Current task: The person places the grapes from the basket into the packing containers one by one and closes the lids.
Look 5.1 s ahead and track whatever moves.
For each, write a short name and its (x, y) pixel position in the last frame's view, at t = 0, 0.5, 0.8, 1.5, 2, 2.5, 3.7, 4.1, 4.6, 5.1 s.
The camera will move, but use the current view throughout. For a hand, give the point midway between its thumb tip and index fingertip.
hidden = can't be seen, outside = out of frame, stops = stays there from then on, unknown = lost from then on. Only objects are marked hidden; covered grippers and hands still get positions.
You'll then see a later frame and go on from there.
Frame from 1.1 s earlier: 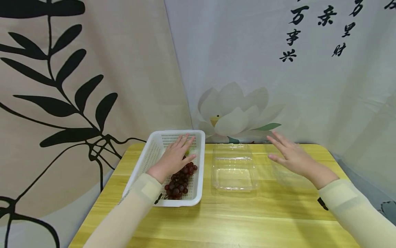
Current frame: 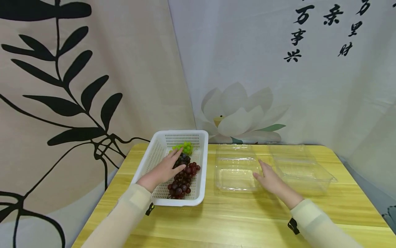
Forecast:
bunch of red grapes: (183, 181) (183, 181) (183, 181) (184, 179) (185, 180) (185, 180) (185, 181) (184, 177) (185, 167) (189, 158)
left hand: (181, 156) (178, 161) (175, 165) (176, 174) (180, 177) (183, 177) (182, 174) (180, 169) (179, 161) (181, 151)

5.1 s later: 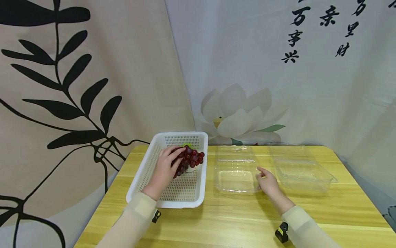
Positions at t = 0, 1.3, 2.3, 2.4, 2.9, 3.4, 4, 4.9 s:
bunch of red grapes: (188, 160) (228, 155) (243, 166) (243, 167) (244, 170) (245, 173) (243, 177) (239, 175)
left hand: (181, 153) (220, 148) (235, 159) (235, 160) (236, 163) (239, 165) (233, 166) (225, 172)

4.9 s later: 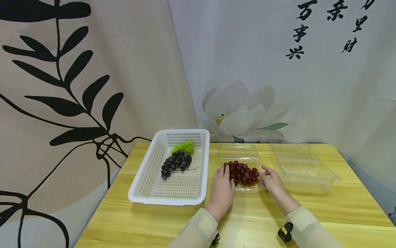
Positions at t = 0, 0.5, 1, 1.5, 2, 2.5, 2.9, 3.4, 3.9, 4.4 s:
left hand: (227, 170) (225, 172) (214, 172) stops
right hand: (257, 170) (257, 170) (254, 161) (254, 154) (253, 154) (255, 151) (257, 146) (261, 144) (261, 154) (262, 169)

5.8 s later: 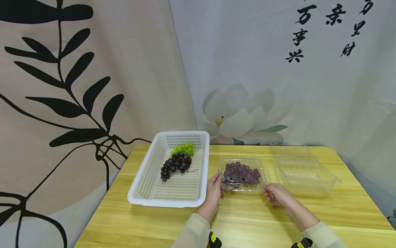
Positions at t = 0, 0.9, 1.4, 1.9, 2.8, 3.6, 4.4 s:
bunch of red grapes: (241, 175) (241, 175) (241, 175) (241, 175) (241, 174) (241, 172) (241, 164)
clear plastic clamshell container: (242, 175) (242, 175) (242, 175) (242, 175) (242, 174) (242, 172) (242, 165)
right hand: (259, 189) (260, 176) (259, 171) (260, 171) (261, 174) (262, 178) (261, 170)

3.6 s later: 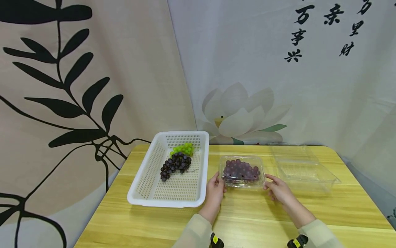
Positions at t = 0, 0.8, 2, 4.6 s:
bunch of red grapes: (241, 172) (240, 164) stops
clear plastic clamshell container: (242, 172) (241, 164) stops
left hand: (217, 176) (217, 168) (217, 169) (180, 144)
right hand: (262, 178) (261, 170) (260, 172) (331, 184)

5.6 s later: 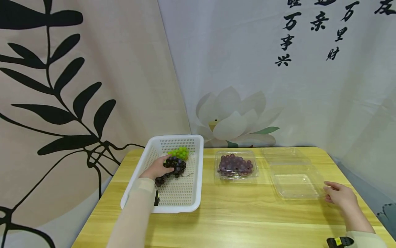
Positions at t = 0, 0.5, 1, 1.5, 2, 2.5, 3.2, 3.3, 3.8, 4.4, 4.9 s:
bunch of black grapes: (173, 168) (173, 169) (174, 169) (176, 171) (174, 164) (175, 154) (185, 148) (187, 148) (198, 145) (216, 144) (232, 146)
clear plastic clamshell container: (293, 176) (293, 176) (293, 176) (292, 176) (289, 177) (287, 176) stops
left hand: (169, 162) (169, 164) (174, 165) (175, 168) (173, 161) (173, 152) (181, 146) (183, 146) (196, 142) (212, 142) (228, 144)
right hand: (322, 184) (322, 184) (322, 184) (321, 184) (318, 184) (316, 184) (316, 184) (316, 185) (314, 185) stops

